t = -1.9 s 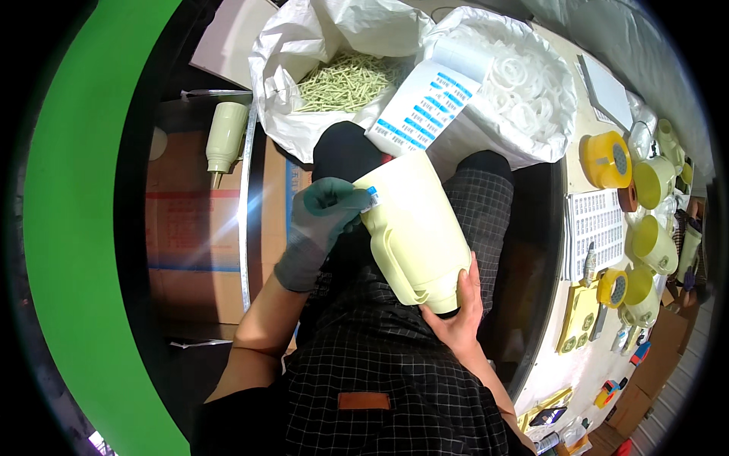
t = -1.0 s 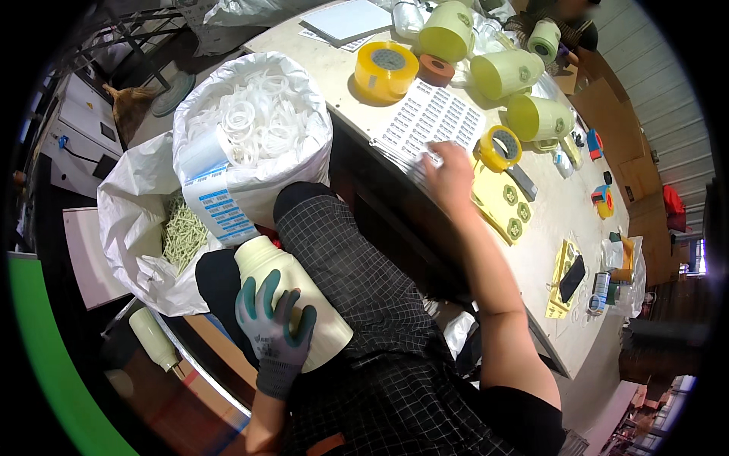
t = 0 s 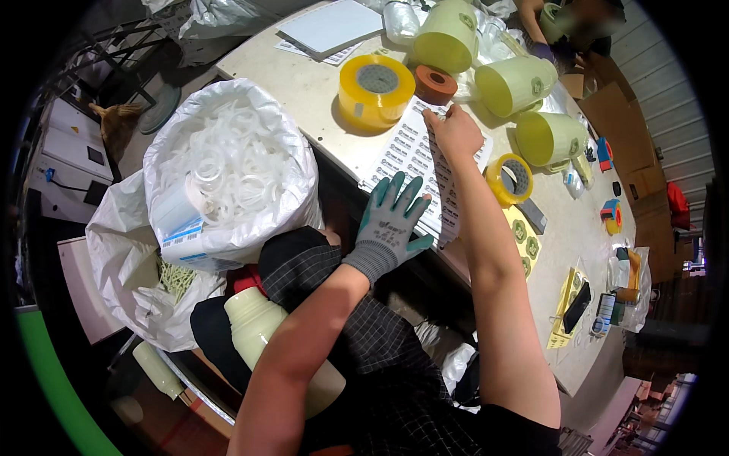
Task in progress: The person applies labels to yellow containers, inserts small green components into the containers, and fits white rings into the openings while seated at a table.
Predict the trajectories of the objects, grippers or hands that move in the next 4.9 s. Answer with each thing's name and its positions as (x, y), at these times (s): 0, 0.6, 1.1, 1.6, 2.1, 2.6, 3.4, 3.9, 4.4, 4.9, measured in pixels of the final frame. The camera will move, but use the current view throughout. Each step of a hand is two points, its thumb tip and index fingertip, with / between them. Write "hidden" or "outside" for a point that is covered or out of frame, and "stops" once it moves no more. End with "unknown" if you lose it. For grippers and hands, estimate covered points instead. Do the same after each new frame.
pale yellow jug with handle: (279, 348) (279, 348) (291, 352) (294, 350) (285, 354) (275, 359) (267, 337) (267, 337) (267, 337) (281, 353)
small knife with taped handle: (442, 114) (325, 300) (279, 345) (281, 343) (274, 355) (419, 302) (540, 235) (541, 241) (495, 284) (261, 363)
green flower sticker: hidden hidden hidden hidden hidden hidden hidden (518, 239) (460, 294) (282, 359)
small clear logo label: hidden hidden (285, 347) (285, 348) (268, 354) hidden hidden hidden hidden hidden
left hand: (428, 239)/(427, 193) (373, 374)/(363, 352) (313, 389)/(298, 383) (318, 386)/(300, 372) (251, 379)/(229, 363) (218, 302)/(201, 284) (499, 247)/(497, 221) (502, 249)/(506, 208) (455, 335)/(461, 322) (331, 393)/(264, 387)
right hand: (431, 113)/(448, 120) (323, 296)/(342, 287) (287, 347)/(305, 327) (288, 345)/(308, 323) (280, 352)/(293, 323) (469, 265)/(469, 271) (526, 227)/(533, 232) (517, 236)/(538, 239) (466, 282)/(488, 274) (275, 353)/(299, 323)

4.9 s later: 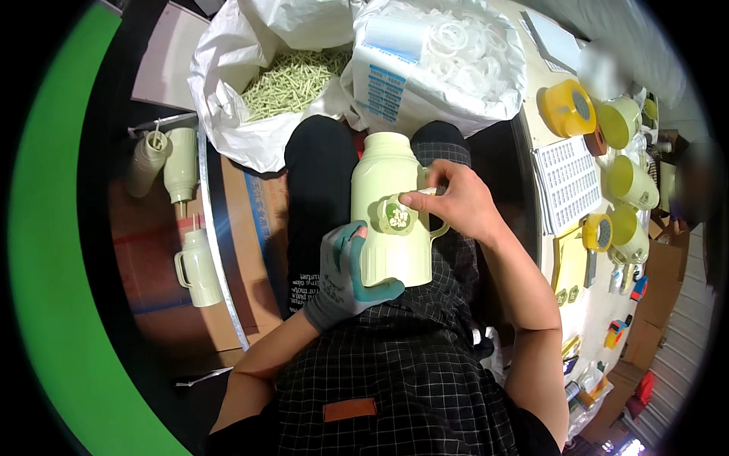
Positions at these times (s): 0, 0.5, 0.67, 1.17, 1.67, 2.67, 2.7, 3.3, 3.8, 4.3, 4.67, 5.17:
pale yellow jug with handle: (390, 211) (390, 213) (393, 210) (466, 188) (657, 206) (662, 223) stops
pale yellow jug with handle: (180, 163) (180, 163) (180, 163) (180, 163) (180, 163) (180, 163) (180, 163) (180, 163) (180, 163) (180, 163) (184, 166) (187, 196)
small knife with taped handle: (428, 192) (431, 181) (419, 204) (486, 275) (667, 235) (598, 250) (600, 250) (590, 135) (582, 155) (570, 181) stops
red-brown tape roll: (596, 140) (596, 140) (596, 140) (596, 140) (596, 140) (596, 140) (596, 140) (596, 131) (600, 161) (601, 193) stops
green flower sticker: (396, 214) (392, 213) (395, 207) (488, 179) (677, 223) hidden hidden hidden hidden hidden hidden hidden
left hand: (397, 281)/(365, 226) (404, 290)/(385, 235) (397, 287)/(382, 235) (435, 263)/(448, 236) (455, 272)/(480, 250) (534, 288)/(558, 266) (535, 288)/(558, 265) (544, 226)/(555, 195) (551, 223)/(557, 191) (248, 125)/(234, 120) (196, 197)/(171, 212) (188, 229)/(172, 238)
right hand: (404, 202)/(439, 196) (413, 182)/(449, 170) (403, 205)/(437, 181) (480, 252)/(497, 247) (654, 218)/(658, 231) (593, 249)/(602, 249) (594, 247)/(604, 248) (585, 138)/(591, 134) (590, 187)/(597, 182) (491, 190)/(503, 169) (471, 202)/(479, 182) (493, 189)/(483, 173)

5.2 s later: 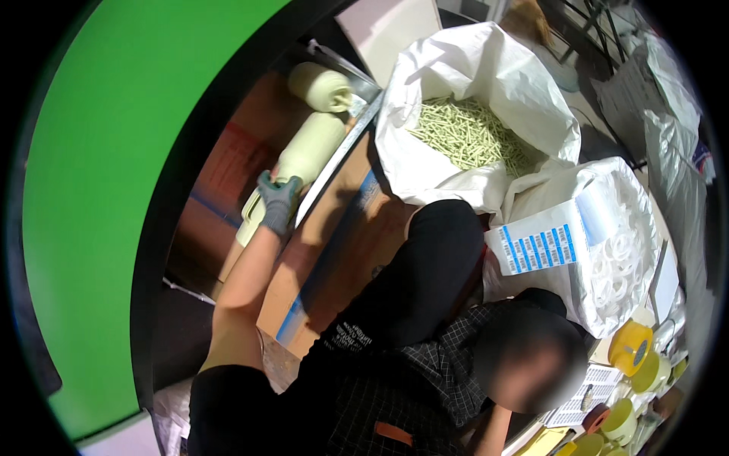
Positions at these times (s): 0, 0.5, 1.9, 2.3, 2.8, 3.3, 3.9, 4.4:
pale yellow jug with handle: (310, 150) (298, 154) (470, 323) (505, 219) (481, 355) (487, 346) (493, 341) (484, 330)
white translucent ring: hidden hidden hidden hidden hidden (586, 289) (594, 300) (495, 343)
left hand: (287, 179)/(265, 172) (293, 174)/(260, 169) (458, 363)/(473, 343) (507, 277)/(512, 218) (475, 391)/(515, 348) (478, 381)/(519, 338) (484, 373)/(526, 326) (476, 365)/(492, 337)
right hand: (536, 359)/(542, 345) (521, 356)/(539, 345) (448, 344)/(502, 325) (481, 256)/(542, 227) (583, 298)/(588, 298) (590, 284)/(591, 288) (586, 299)/(585, 300) (465, 381)/(493, 359)

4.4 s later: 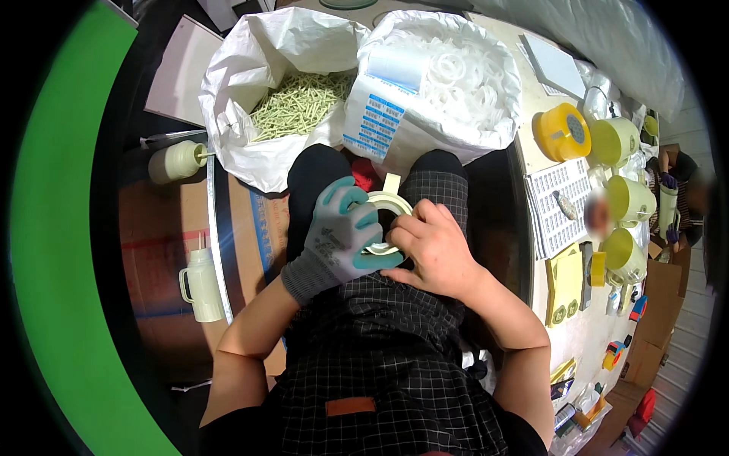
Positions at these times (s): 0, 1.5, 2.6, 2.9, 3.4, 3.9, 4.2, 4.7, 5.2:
pale yellow jug with handle: (384, 225) (384, 239) (390, 248) (390, 251) (385, 257) (413, 260) (384, 247) (383, 237) (383, 237)
small knife with taped handle: (566, 205) (566, 205) (566, 205) (566, 205) (566, 205) (566, 205) (566, 205) (557, 205) (595, 230)
left hand: (391, 255)/(379, 223) (360, 120)/(347, 97) (415, 288)/(419, 275) (319, 225)/(319, 215) (323, 233)/(320, 225) (335, 289)/(335, 261) (388, 282)/(398, 253) (523, 252)/(539, 229) (525, 244)/(541, 228)
right hand: (394, 275)/(394, 238) (377, 111)/(380, 102) (431, 306)/(433, 273) (408, 324)/(445, 264) (405, 323)/(439, 275) (434, 215)/(445, 183) (434, 183)/(433, 166) (559, 210)/(569, 204) (588, 228)/(599, 227)

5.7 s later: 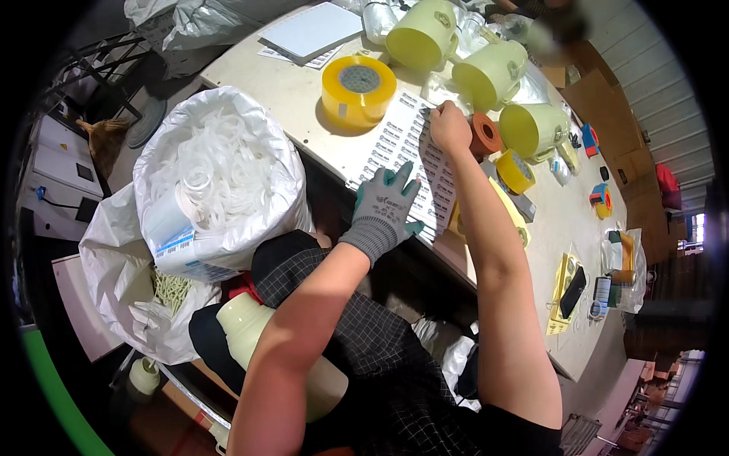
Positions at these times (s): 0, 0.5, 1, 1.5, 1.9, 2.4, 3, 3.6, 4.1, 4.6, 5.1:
pale yellow jug with handle: (279, 356) (279, 356) (279, 356) (279, 356) (281, 355) (285, 356) (284, 355) (277, 361) (276, 365) (281, 366) (347, 383)
small knife with taped handle: (433, 113) (421, 104) (427, 105) (386, 187) (332, 299) (297, 329) (298, 325) (511, 321) (539, 271) (544, 235) (507, 213)
yellow flower-sticker sheet: (509, 217) (509, 217) (509, 217) (509, 217) (509, 217) (509, 217) (509, 217) (527, 298) (515, 259) (528, 232) (479, 211)
small clear logo label: hidden hidden hidden hidden (313, 312) (283, 347) (280, 347) (246, 351) (239, 354) (233, 357) hidden
left hand: (415, 223)/(416, 178) (416, 225)/(415, 181) (416, 225)/(416, 182) (416, 241)/(403, 210) (311, 380)/(289, 370) (311, 384)/(285, 377) (305, 384)/(289, 366) (211, 308)/(215, 302) (217, 306)/(220, 311) (219, 305)/(219, 311) (331, 289)/(323, 259)
right hand: (436, 109)/(441, 110) (425, 103)/(431, 105) (424, 105)/(431, 108) (387, 132)/(405, 141) (315, 306)/(333, 299) (287, 343)/(302, 330) (297, 330)/(308, 303) (506, 315)/(520, 301) (533, 264)/(533, 264) (542, 235)/(547, 233) (490, 208)/(504, 196)

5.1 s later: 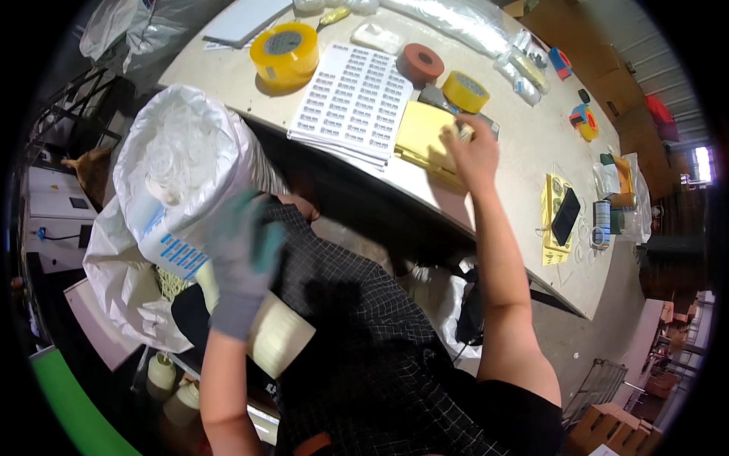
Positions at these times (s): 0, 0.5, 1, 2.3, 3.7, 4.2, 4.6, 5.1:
pale yellow jug with handle: (260, 319) (260, 319) (260, 319) (260, 319) (214, 356) (215, 351) stops
small knife with taped handle: (464, 132) (458, 100) (518, 159) (526, 130) hidden (283, 331) (287, 333) (311, 351)
small yellow tape roll: (465, 91) (454, 86) (443, 93) stops
yellow flower-sticker sheet: (433, 137) (438, 143) (450, 147) stops
green flower sticker: hidden hidden (478, 143) hidden (243, 308) (245, 330) (249, 331) (258, 327)
left hand: (276, 232)/(263, 204) (441, 201)/(443, 163) (442, 202)/(455, 161) (441, 201)/(460, 166) (282, 368)/(263, 365) (304, 366)/(265, 359) (305, 369)/(264, 352) (297, 362)/(262, 340)
right hand: (443, 130)/(458, 117) (450, 102)/(454, 85) (522, 132)/(515, 132) (523, 148)/(521, 133) (286, 327)/(256, 316) (290, 341)/(256, 336) (294, 343)/(261, 337) (317, 353)/(285, 337)

